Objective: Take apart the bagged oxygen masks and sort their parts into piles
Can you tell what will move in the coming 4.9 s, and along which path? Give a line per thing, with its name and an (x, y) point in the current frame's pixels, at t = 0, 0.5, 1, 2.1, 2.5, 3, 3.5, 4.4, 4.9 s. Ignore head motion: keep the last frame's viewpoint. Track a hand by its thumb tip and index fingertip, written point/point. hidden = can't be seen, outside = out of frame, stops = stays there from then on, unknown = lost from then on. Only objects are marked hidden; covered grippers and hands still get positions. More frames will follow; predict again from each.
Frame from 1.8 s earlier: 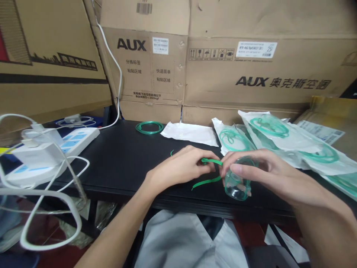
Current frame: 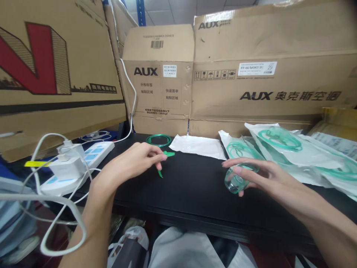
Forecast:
clear green oxygen mask: (239, 179) (229, 181) (222, 180) (227, 166) (230, 174) (229, 168) (228, 170) (232, 178) (234, 174)
green elastic strap: (164, 159) (146, 167) (142, 168) stops
metal nose clip: hidden hidden hidden (217, 163) (221, 171) (223, 159) (221, 161) (218, 168) (216, 171)
left hand: (168, 157)/(163, 166) (153, 163)/(149, 159) (185, 163)/(183, 165) (219, 166)/(227, 166) (223, 169)/(223, 162) (228, 165)/(225, 168) (223, 167)/(221, 170) (223, 177)/(228, 165) (222, 180)/(221, 169)
right hand: (233, 168)/(224, 167) (221, 191)/(216, 175) (221, 188)/(212, 169) (223, 165)/(218, 152) (221, 167)/(214, 157) (224, 164)/(217, 156) (224, 168)/(214, 166) (224, 165)/(218, 170) (227, 182)/(220, 166)

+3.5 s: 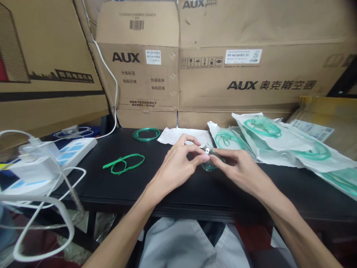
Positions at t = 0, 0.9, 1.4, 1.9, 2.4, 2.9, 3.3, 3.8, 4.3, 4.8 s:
clear green oxygen mask: (209, 159) (213, 166) (213, 162) (210, 165) (192, 161) (162, 150) stops
metal nose clip: (208, 151) (204, 158) (202, 161) (198, 167) (178, 172) (158, 176) stops
left hand: (209, 156)/(207, 160) (209, 166)/(214, 154) (207, 169)/(207, 158) (204, 173)/(202, 163) (168, 184)/(164, 182) (162, 181)/(163, 175) (190, 188)/(191, 181) (220, 178)/(216, 179) (220, 142)/(212, 152) (214, 113)/(213, 126)
right hand: (210, 157)/(201, 156) (210, 154)/(205, 160) (212, 171)/(206, 156) (207, 165)/(204, 160) (195, 166)/(191, 157) (169, 151)/(167, 140) (240, 162)/(239, 164) (241, 157)/(235, 153) (227, 151)/(229, 153) (238, 157)/(236, 157)

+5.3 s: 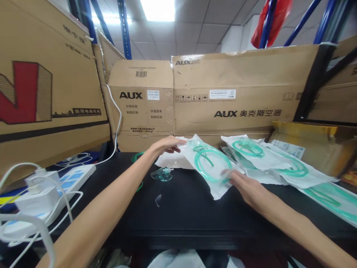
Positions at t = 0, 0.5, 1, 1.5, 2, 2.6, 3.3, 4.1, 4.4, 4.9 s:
white packaging bag: (208, 164) (182, 158) (189, 159) (188, 157) (190, 158) (183, 157) stops
clear green oxygen mask: hidden (221, 174) (215, 172) (214, 169) (198, 179) (200, 187) (202, 193) (202, 193) (199, 191) (193, 186)
green elastic strap: hidden (237, 194) (226, 187) (221, 179) (209, 187) (207, 194) (205, 203) (204, 204) (211, 201) (202, 197)
coiled green oxygen tubing: (212, 164) (249, 182) (235, 191) (231, 193) (228, 209) (227, 218) (226, 223) (226, 224) (225, 221) (224, 218)
left hand: (189, 142)/(184, 146) (164, 149)/(160, 145) (180, 164)/(179, 158) (184, 162)/(182, 159) (197, 156)/(190, 153) (210, 199)/(204, 187) (208, 194)/(208, 198) (202, 197)/(207, 198) (201, 192)/(200, 194) (199, 186)/(200, 185)
right hand: (234, 183)/(222, 177) (277, 198)/(266, 192) (263, 207)/(251, 203) (230, 187)/(226, 177) (226, 198)/(218, 187) (210, 189)/(205, 189) (215, 190)/(212, 199) (215, 192)/(213, 201) (216, 190)/(216, 201) (213, 184)/(213, 187)

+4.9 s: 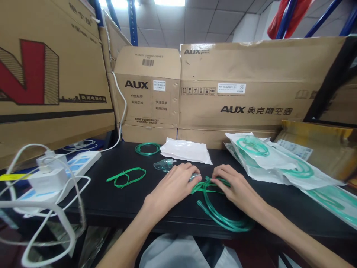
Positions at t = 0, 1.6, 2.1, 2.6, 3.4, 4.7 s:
coiled green oxygen tubing: (225, 208) (236, 221) (241, 223) (246, 229) (239, 215) (252, 177)
left hand: (201, 177)/(201, 177) (236, 266)/(232, 251) (231, 247)/(241, 258) (225, 234)/(228, 214) (228, 191)/(226, 186) (242, 159)/(265, 147)
right hand: (215, 177)/(215, 180) (240, 193)/(246, 197) (248, 200)/(248, 200) (249, 203)/(244, 203) (245, 198)/(241, 198) (261, 163)/(258, 156)

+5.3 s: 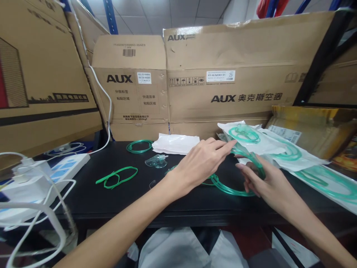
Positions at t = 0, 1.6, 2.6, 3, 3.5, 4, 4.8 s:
clear green oxygen mask: (170, 171) (170, 171) (188, 180) (191, 164) (195, 166) (199, 161) (205, 163)
green elastic strap: (200, 184) (200, 184) (206, 201) (191, 189) (196, 190) (196, 185) (199, 193)
coiled green oxygen tubing: (237, 173) (140, 144) (137, 146) stops
left hand: (227, 156)/(237, 144) (135, 140)/(132, 137) (188, 165)/(195, 166) (193, 157)/(192, 169) (197, 161)/(197, 176) (204, 170)/(205, 172) (203, 170)/(197, 177)
right hand: (238, 166)/(241, 170) (239, 173)/(239, 163) (190, 168)/(187, 171) (194, 165)/(192, 159) (194, 167)/(189, 156) (198, 157)/(195, 148) (204, 162)/(201, 163)

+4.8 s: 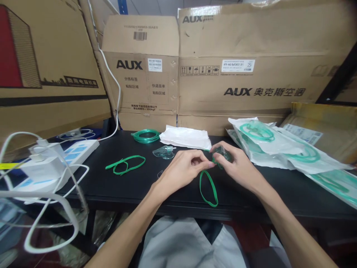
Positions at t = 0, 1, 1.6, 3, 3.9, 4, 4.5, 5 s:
clear green oxygen mask: (221, 156) (242, 149) (234, 150) (238, 150) (213, 167) (201, 172) (198, 172) (205, 153)
green elastic strap: (209, 186) (221, 172) (199, 185) (181, 164) (139, 171) (135, 172) (117, 175) (117, 175)
left hand: (214, 163)/(207, 170) (210, 166)/(210, 169) (207, 164)/(204, 170) (188, 149)/(186, 153) (159, 158)/(153, 159) (173, 162)/(168, 165) (197, 173)/(192, 174) (197, 149)/(194, 162)
right hand: (215, 155)/(211, 156) (234, 148)/(231, 150) (225, 152)/(223, 151) (225, 150)/(226, 152) (203, 175)/(203, 165) (202, 181)/(199, 166) (199, 180)/(196, 166) (203, 160)/(201, 148)

